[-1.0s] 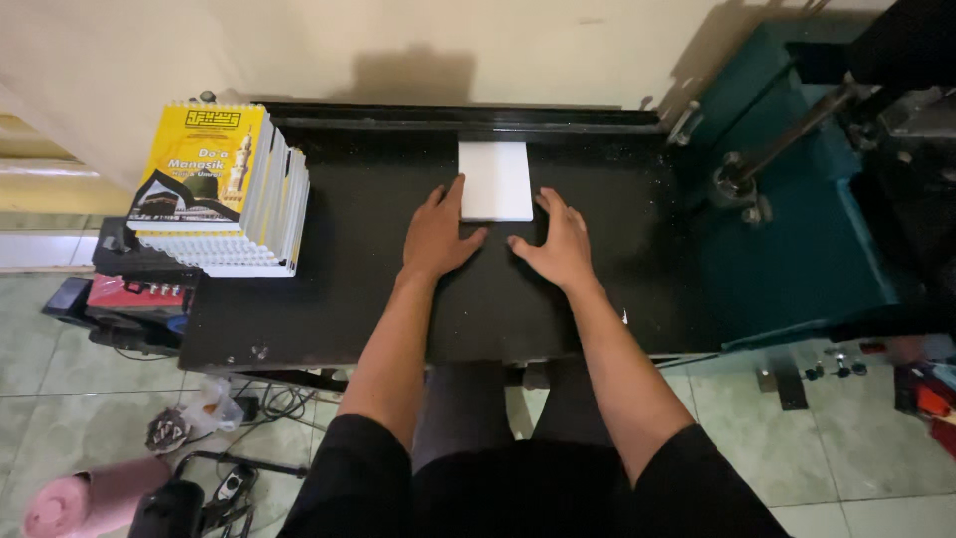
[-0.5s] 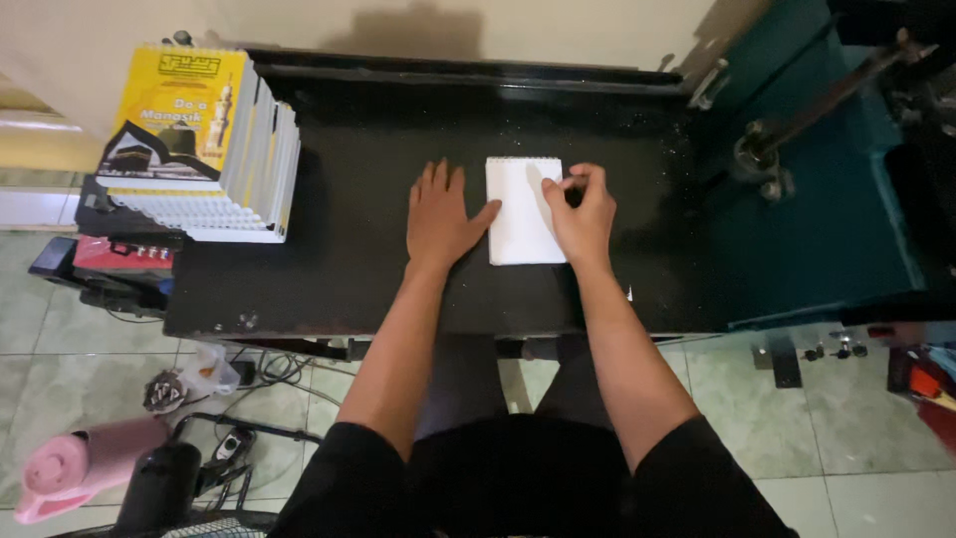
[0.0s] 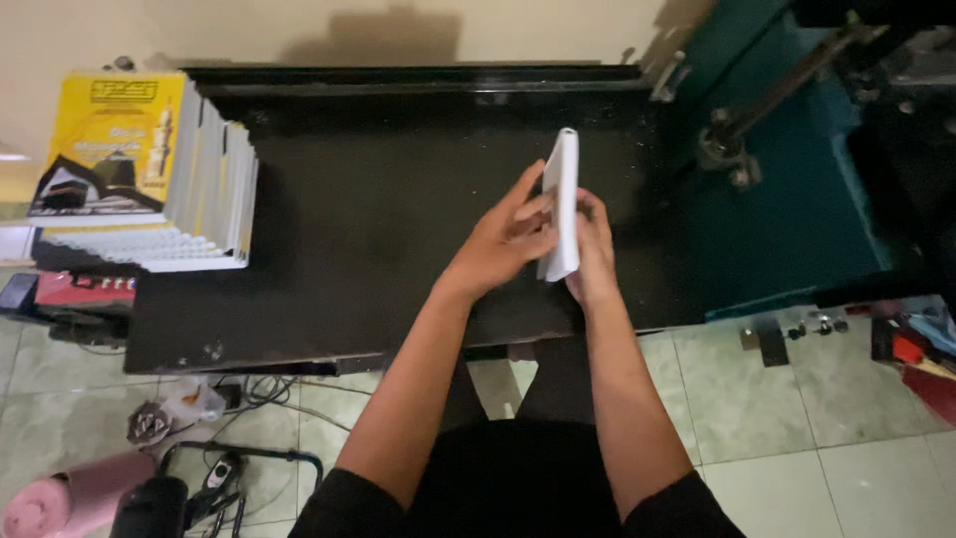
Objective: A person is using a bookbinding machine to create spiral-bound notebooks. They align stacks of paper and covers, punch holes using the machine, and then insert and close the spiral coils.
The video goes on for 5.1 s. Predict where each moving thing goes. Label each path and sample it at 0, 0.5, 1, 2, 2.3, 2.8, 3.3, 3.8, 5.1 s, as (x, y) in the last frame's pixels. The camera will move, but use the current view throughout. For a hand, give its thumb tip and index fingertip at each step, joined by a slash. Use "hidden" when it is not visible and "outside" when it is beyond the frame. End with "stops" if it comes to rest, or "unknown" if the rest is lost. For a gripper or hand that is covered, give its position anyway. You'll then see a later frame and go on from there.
spiral notebook with yellow cover: (560, 206) (587, 215) (588, 225) (523, 205) (536, 217) (539, 214) (536, 227) (541, 212) (124, 122)
left hand: (561, 244)/(538, 171) (573, 292)/(599, 231) (496, 153)/(513, 130) (531, 191)/(531, 175) (547, 223)/(539, 199) (549, 244)/(566, 202) (524, 225)/(551, 207) (564, 245)/(513, 210) (198, 158)/(105, 120)
right hand: (570, 219)/(573, 199) (600, 230)/(598, 196) (600, 259)/(584, 191) (563, 237)/(615, 184) (537, 251)/(543, 225) (552, 245)/(558, 230) (568, 253)/(558, 230) (585, 259)/(568, 228) (568, 242)/(546, 236)

